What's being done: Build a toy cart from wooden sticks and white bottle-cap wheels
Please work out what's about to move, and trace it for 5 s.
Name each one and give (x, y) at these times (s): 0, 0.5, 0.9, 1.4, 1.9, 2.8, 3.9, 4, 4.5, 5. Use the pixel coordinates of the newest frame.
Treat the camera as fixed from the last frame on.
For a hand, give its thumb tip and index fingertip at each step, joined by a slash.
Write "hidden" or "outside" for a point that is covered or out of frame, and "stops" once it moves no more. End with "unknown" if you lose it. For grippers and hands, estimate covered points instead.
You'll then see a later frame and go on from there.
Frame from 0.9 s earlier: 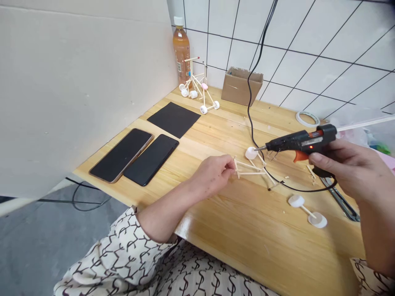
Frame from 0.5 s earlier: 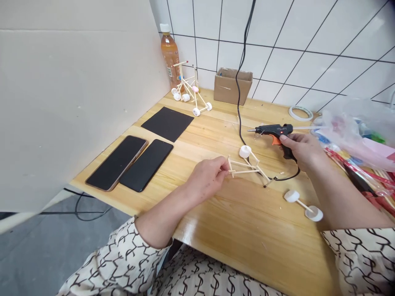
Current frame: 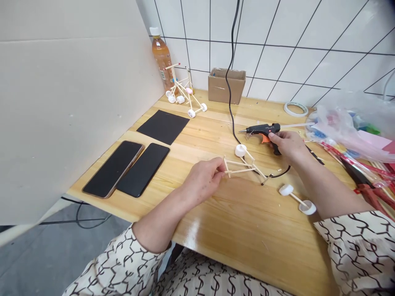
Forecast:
wooden stick cart frame with one white cap wheel: (244, 166) (244, 166) (244, 167) (244, 167) (244, 162) (241, 152) (244, 146) stops
left hand: (223, 173)/(224, 176) (222, 174)/(225, 178) (223, 174)/(224, 178) (224, 174)/(225, 177) (225, 173)/(231, 169) (232, 173)/(230, 164) (230, 163)/(229, 162) (230, 163)/(228, 160) (228, 162)/(226, 155) (229, 162)/(228, 156)
right hand: (268, 135)/(269, 143) (267, 135)/(267, 143) (272, 139)/(272, 142) (260, 182)/(253, 164) (262, 165)/(254, 157) (264, 152)/(257, 143) (266, 142)/(258, 137) stops

